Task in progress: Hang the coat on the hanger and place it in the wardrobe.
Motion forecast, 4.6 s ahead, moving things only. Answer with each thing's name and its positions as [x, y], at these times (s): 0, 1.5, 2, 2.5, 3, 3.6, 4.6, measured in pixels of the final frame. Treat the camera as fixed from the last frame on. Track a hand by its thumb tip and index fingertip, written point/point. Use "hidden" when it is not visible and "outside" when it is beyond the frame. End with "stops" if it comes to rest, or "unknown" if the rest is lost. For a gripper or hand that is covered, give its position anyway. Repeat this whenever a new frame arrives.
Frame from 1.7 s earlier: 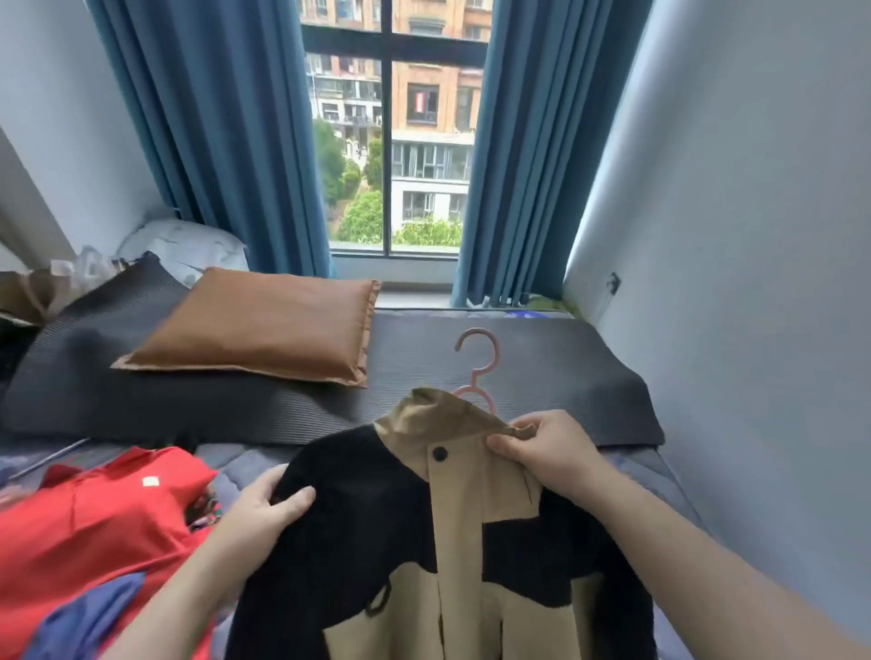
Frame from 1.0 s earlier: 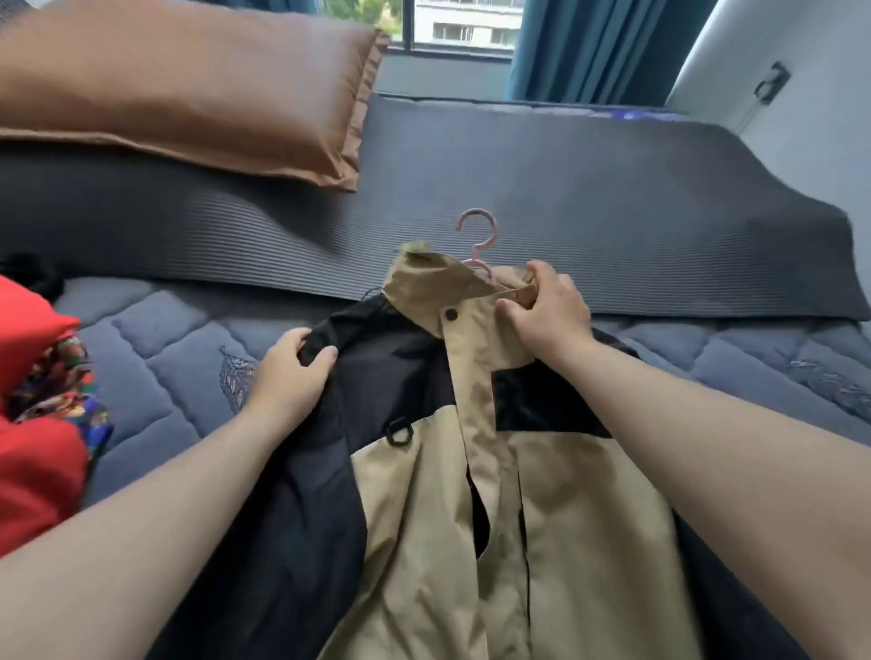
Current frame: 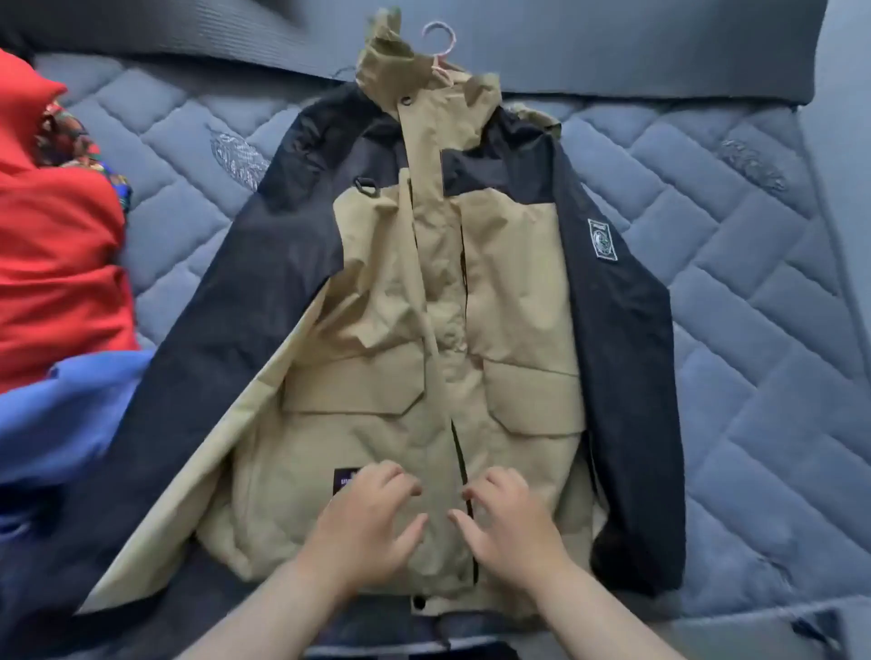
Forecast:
left hand: [425, 519]/[415, 500] [433, 483]/[442, 463] [421, 421]/[424, 428] [455, 422]/[466, 430] [455, 413]/[459, 433] [456, 405]/[460, 410] [422, 586]/[419, 585]
right hand: [452, 520]/[465, 510] [524, 415]/[508, 408] [472, 414]/[466, 385] [467, 417]/[458, 397] [460, 428]/[463, 403] [468, 422]/[462, 406] [447, 554]/[462, 542]

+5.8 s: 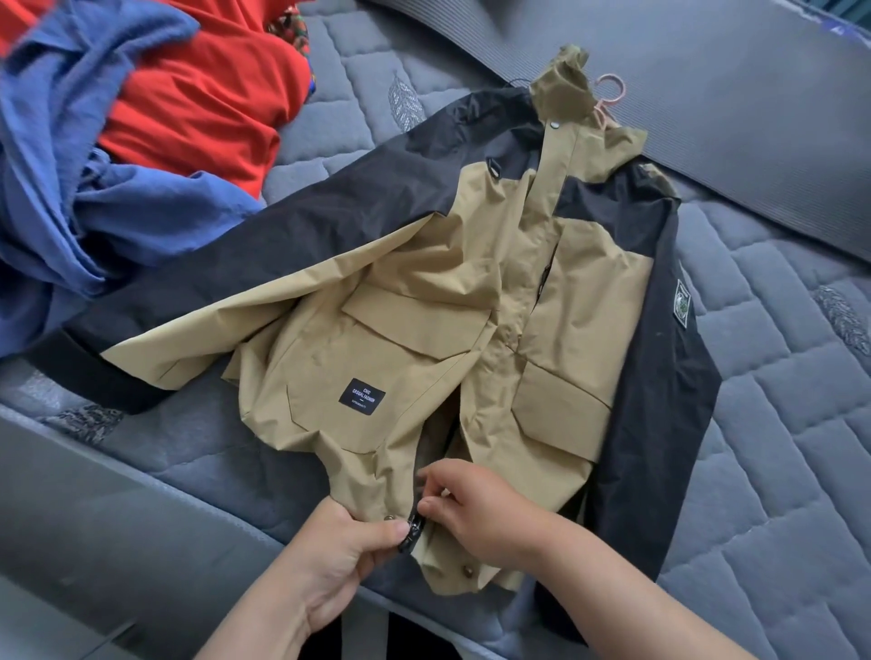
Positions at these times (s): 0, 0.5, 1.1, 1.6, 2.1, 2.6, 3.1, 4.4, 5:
tan and black jacket: [483, 320] [479, 332] [476, 323] [491, 309] [506, 288] [513, 263] [518, 250] [519, 239] [531, 226]
left hand: [413, 540]/[422, 498] [411, 597]/[413, 547] [481, 411]/[476, 360] [506, 377]/[455, 309] [511, 380]/[452, 319] [551, 263]/[508, 201] [549, 279]/[496, 232] [541, 282]/[495, 236] [541, 280]/[496, 233]
right hand: [416, 498]/[427, 508] [453, 437]/[466, 442] [513, 347]/[521, 353] [506, 346]/[517, 341] [575, 221]/[578, 222] [562, 230]/[550, 200] [611, 173]/[629, 168] [556, 206]/[568, 209] [598, 127]/[608, 127]

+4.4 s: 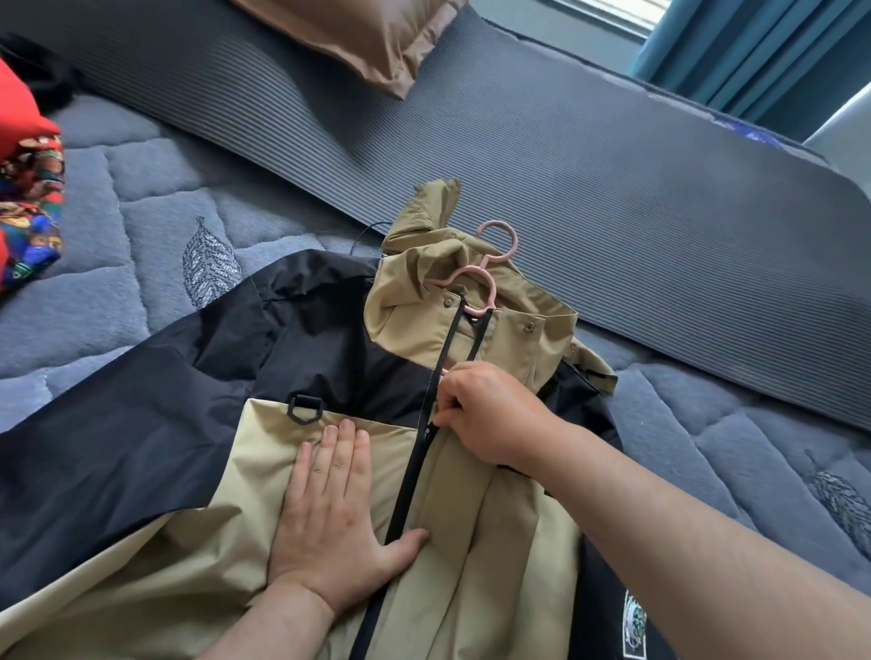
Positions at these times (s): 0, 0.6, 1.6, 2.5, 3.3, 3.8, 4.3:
tan and black jacket: [381, 469] [397, 449] [398, 456] hidden hidden hidden hidden
pink plastic hanger: [485, 263] [485, 263] [489, 221] hidden hidden hidden hidden
right hand: [434, 414]/[451, 422] [486, 290]/[497, 295] [468, 248]/[464, 271] unknown

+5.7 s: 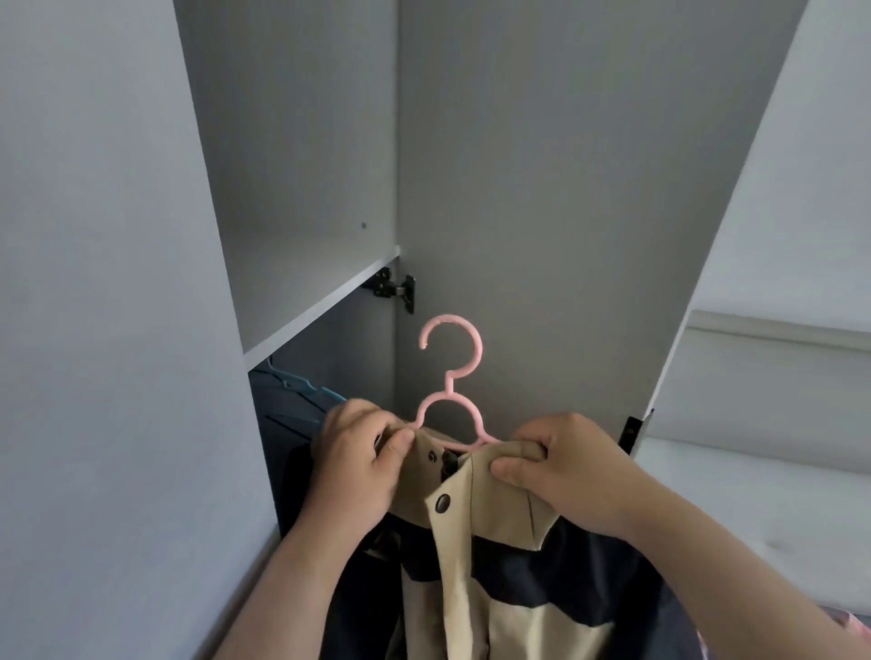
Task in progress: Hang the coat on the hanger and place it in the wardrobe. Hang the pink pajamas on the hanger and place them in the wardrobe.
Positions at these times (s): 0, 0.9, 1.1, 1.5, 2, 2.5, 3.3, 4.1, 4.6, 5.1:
tan and black jacket: [476, 572] [384, 475] [368, 477] [359, 484] [338, 480] [332, 480] [344, 482] [311, 528] stops
pink plastic hanger: [449, 385] [289, 357] [259, 353] [221, 351] [209, 379] [211, 382] [211, 381] [211, 381] hidden hidden
left hand: [408, 427]/[403, 438] [306, 421]/[266, 408] [278, 412]/[255, 406] [240, 402]/[220, 412] [234, 429]/[226, 430] [236, 444]/[233, 438] [298, 460]/[259, 446] [432, 540]/[433, 550] outside outside
right hand: [492, 459]/[526, 478] [322, 407]/[337, 414] [295, 401]/[307, 409] [273, 395]/[267, 399] [253, 411]/[262, 422] [256, 421]/[257, 428] [335, 410]/[323, 408] [485, 549]/[470, 529] outside outside

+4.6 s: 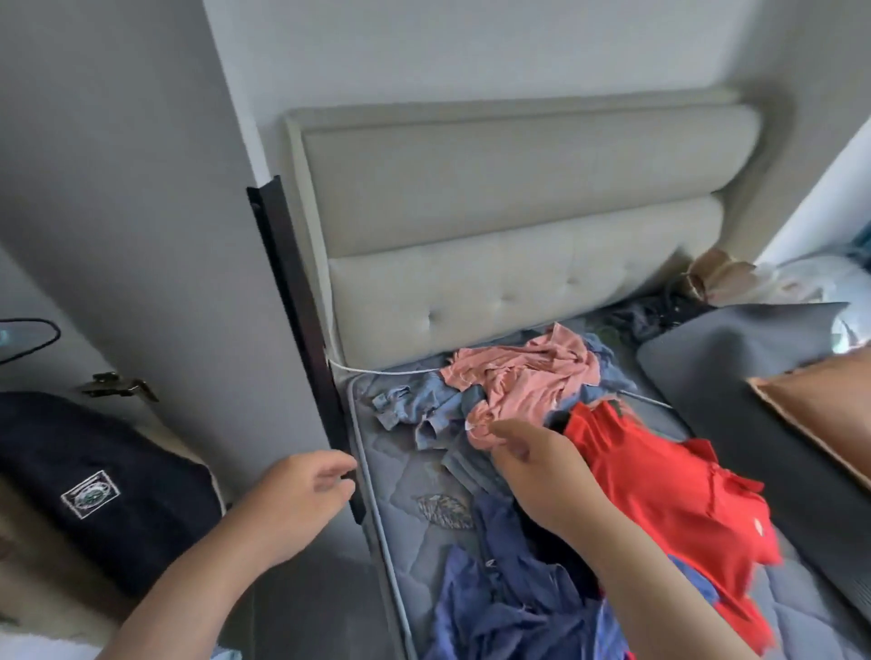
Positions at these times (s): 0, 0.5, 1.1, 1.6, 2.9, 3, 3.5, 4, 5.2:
pink pajama top: [524, 377] [524, 377] [524, 377] [523, 388] [522, 398] [528, 388] [571, 368] [688, 417] [712, 404]
left hand: [351, 479]/[365, 461] [484, 431]/[497, 423] [515, 375]/[518, 369] [521, 380]/[518, 352] [512, 378]/[506, 361] [531, 373]/[520, 350] [555, 340]/[578, 333] [617, 223]/[628, 224] outside
right hand: [495, 449]/[481, 424] [595, 449]/[584, 424] [584, 396]/[585, 379] [557, 392]/[564, 383] [554, 388]/[549, 378] [561, 384]/[552, 370] [611, 359]/[602, 348] [755, 407]/[759, 405] outside

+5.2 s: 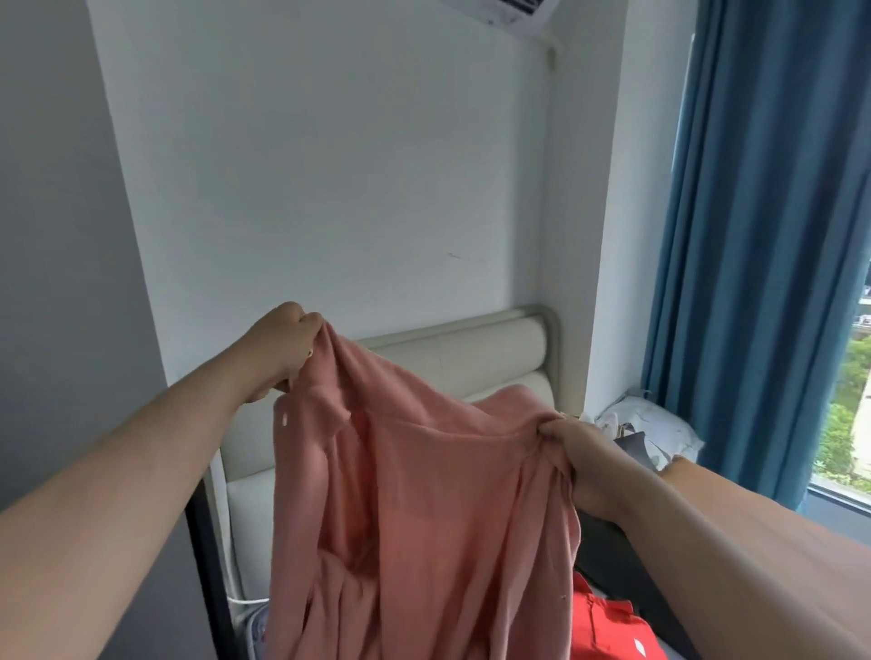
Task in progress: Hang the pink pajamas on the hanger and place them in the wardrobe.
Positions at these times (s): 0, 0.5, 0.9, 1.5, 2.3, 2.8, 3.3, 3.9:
pink pajama top: [422, 517] [438, 499] [439, 506] [339, 531] [121, 597] outside outside outside
left hand: [313, 314]/[310, 335] [283, 377]/[293, 387] [310, 369]/[312, 363] [221, 407]/[232, 417] [84, 553]/[82, 531] outside outside outside
right hand: [539, 435]/[528, 431] [576, 360]/[573, 341] [544, 385]/[529, 367] [414, 402]/[412, 404] [110, 533]/[66, 524] outside outside outside

